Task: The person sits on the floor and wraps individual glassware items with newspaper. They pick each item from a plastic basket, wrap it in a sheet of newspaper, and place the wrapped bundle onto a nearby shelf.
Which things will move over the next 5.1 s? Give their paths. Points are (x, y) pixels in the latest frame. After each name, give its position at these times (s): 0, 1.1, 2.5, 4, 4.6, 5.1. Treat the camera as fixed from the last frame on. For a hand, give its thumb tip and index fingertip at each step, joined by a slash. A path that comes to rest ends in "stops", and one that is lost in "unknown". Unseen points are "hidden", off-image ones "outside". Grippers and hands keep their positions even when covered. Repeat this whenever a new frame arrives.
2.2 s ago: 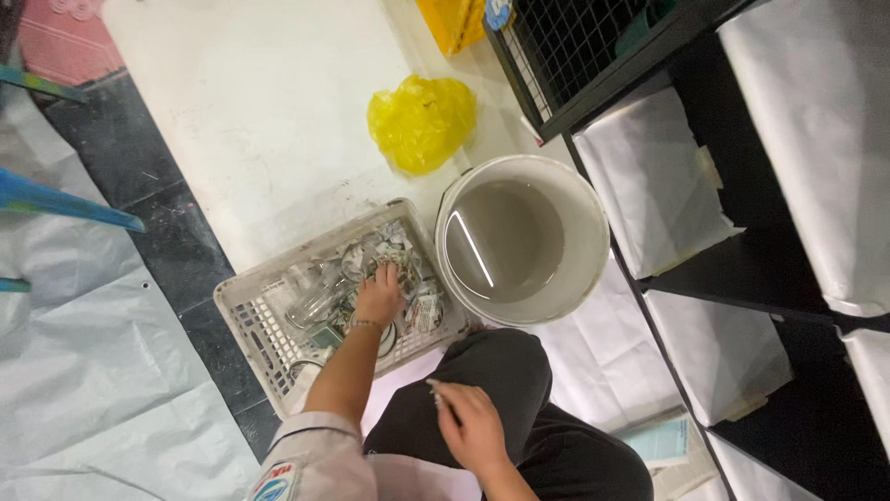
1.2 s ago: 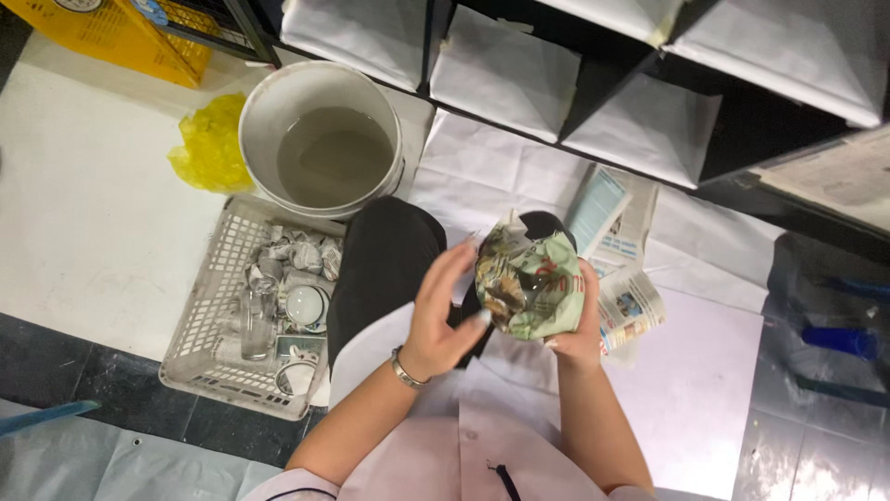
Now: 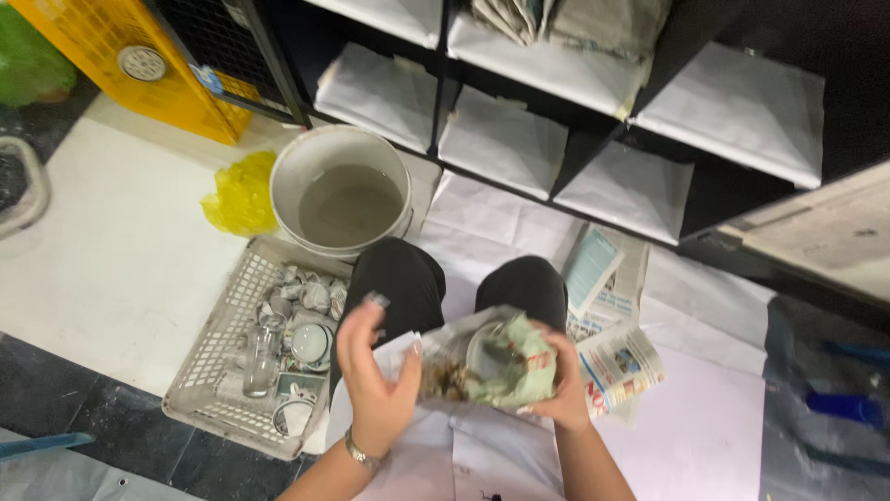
green newspaper sheet with red headline: (494, 362) (475, 365) (452, 329) (505, 315) (507, 324) (517, 321)
small grey-green teacup: (491, 351) hidden (312, 410) (326, 372) stops
left hand: (408, 348)/(375, 314) (451, 376)/(456, 341) (289, 422)/(286, 411) (517, 379)/(537, 375) (465, 376)/(487, 357) (464, 346)/(477, 338)
right hand: (523, 411)/(544, 335) (503, 395)/(505, 346) (484, 340)/(488, 302) (553, 381)/(542, 332) (562, 380)/(552, 356) (547, 386)/(553, 359)

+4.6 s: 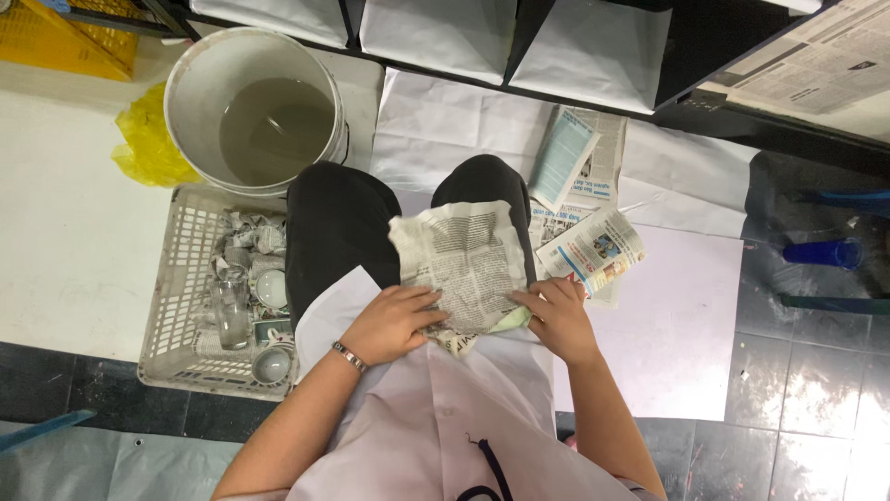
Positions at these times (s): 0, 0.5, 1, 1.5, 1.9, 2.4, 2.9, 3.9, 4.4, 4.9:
green newspaper sheet with red headline: (462, 271) (475, 263) (481, 271) (477, 277) (481, 273) (479, 270) stops
left hand: (424, 338)/(445, 313) (420, 304)/(434, 291) (429, 269)/(422, 284) (435, 271)/(425, 273) (436, 269)/(428, 255) (432, 267)/(421, 245) (422, 276)/(443, 243) (448, 268)/(456, 234) (510, 312)/(508, 254) (506, 295)/(505, 253)
right hand: (530, 318)/(515, 298) (516, 326)/(520, 297) (521, 299)/(518, 286) (535, 278)/(529, 277) (559, 262)/(543, 251) (525, 262)/(553, 233) (519, 259)/(544, 235) (519, 262)/(536, 246) (528, 282)/(548, 250) (522, 310)/(536, 285)

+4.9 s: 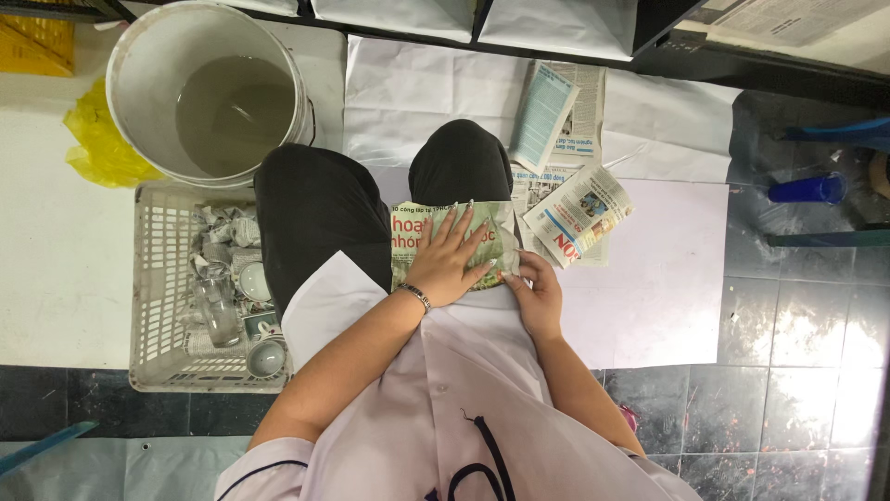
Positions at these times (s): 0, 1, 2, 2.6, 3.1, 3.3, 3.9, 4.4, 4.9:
green newspaper sheet with red headline: (453, 246) (452, 241) (452, 244) (455, 243) (453, 246) (456, 244) (458, 241) (453, 243) (476, 227)
left hand: (489, 266)/(484, 223) (488, 276)/(493, 229) (490, 276)/(495, 233) (491, 275)/(495, 231) (490, 276)/(493, 231) (491, 276)/(491, 226) (478, 286)/(459, 225) (426, 275)/(383, 218) (451, 259)/(475, 217)
right hand: (508, 279)/(521, 253) (503, 230)/(506, 234) (508, 246)/(516, 220) (514, 284)/(520, 245) (514, 282)/(519, 258) (527, 275)/(536, 252) (467, 238)/(467, 207) (491, 225)/(518, 195) (510, 263)/(533, 242)

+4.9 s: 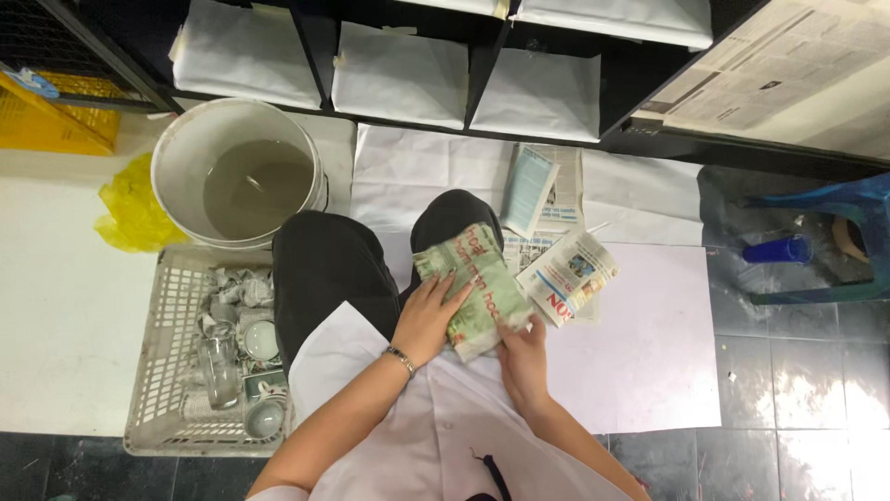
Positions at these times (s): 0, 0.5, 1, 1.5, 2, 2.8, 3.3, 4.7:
green newspaper sheet with red headline: (473, 289) (469, 296) (473, 287) (471, 286) (465, 284) (466, 300) (519, 37) outside
left hand: (450, 320)/(471, 280) (442, 327)/(468, 308) (443, 289)/(434, 300) (445, 279)/(448, 252) (473, 302)/(471, 265) (430, 298)/(410, 254) (400, 297)/(415, 284) (411, 287)/(430, 278)
right hand: (505, 323)/(526, 305) (524, 320)/(499, 291) (501, 293)/(502, 295) (494, 279)/(512, 269) (461, 288)/(469, 256) (501, 308)/(502, 281) (524, 94)/(536, 74) outside

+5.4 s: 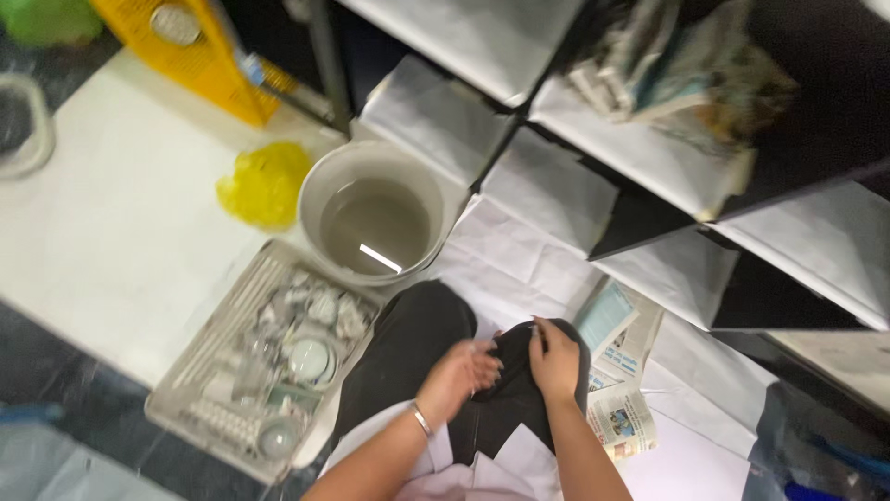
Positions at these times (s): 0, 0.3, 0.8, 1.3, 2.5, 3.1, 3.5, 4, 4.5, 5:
small grey-green teacup: (277, 440) (277, 443) (278, 448) (356, 448) stops
crumpled white newspaper sheet with red and blue print: (353, 319) (353, 319) (353, 319) (353, 319) (336, 348) (318, 351) (447, 391) (617, 452) (607, 436) (602, 443)
left hand: (469, 349)/(489, 347) (300, 350)/(304, 346) (327, 414)/(310, 409) (340, 382)/(338, 384) (386, 359)/(357, 351) (357, 356)/(332, 355) (438, 385)/(418, 348) (545, 417)/(543, 397) (523, 394)/(522, 364) (534, 402)/(532, 369)
right hand: (536, 333)/(537, 319) (554, 340)/(554, 327) (559, 332)/(561, 319) (556, 337)/(558, 324) (550, 355)/(555, 340) (550, 357)/(557, 341) (518, 378)/(509, 348) (599, 411)/(588, 392) (579, 428)/(591, 386) (567, 421)/(576, 404)

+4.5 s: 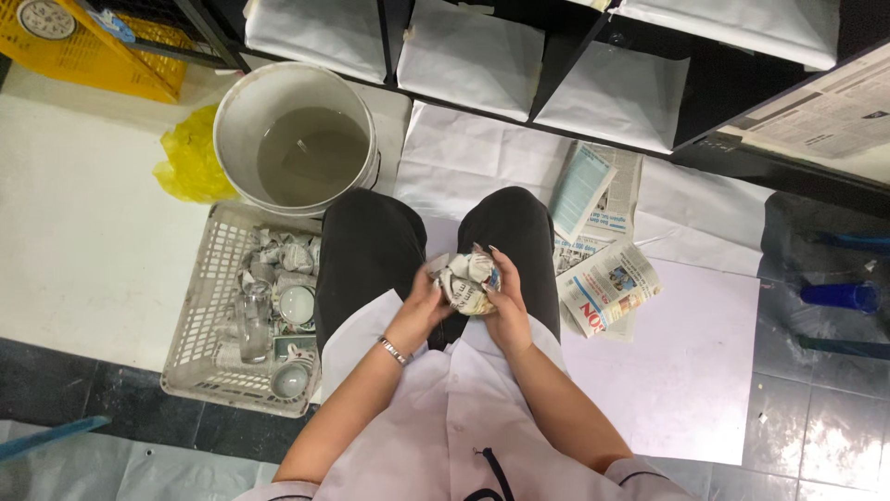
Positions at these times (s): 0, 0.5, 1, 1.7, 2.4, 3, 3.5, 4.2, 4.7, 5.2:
crumpled white newspaper sheet with red and blue print: (467, 281) (450, 287) (462, 292) (463, 280) (468, 287) (476, 276) (482, 284) (494, 284) (500, 286) (511, 320)
blue cup with white interior: hidden hidden hidden hidden (461, 285) (461, 288) (469, 290) (483, 296) (506, 285) (490, 288)
left hand: (439, 283)/(439, 258) (451, 286)/(447, 259) (450, 288)/(453, 264) (453, 284)/(451, 260) (442, 284)/(453, 264) (435, 275)/(447, 261) (460, 289)/(460, 266) (475, 300)/(471, 270) (487, 314)/(475, 287) (479, 313)/(475, 281)
right hand: (490, 293)/(494, 252) (468, 289)/(468, 270) (498, 250)/(503, 250) (469, 293)/(461, 277) (510, 282)/(514, 275) (548, 252)/(553, 241) (481, 286)/(476, 269) (495, 285)/(492, 267) (528, 276)/(529, 255) (508, 279)/(503, 259)

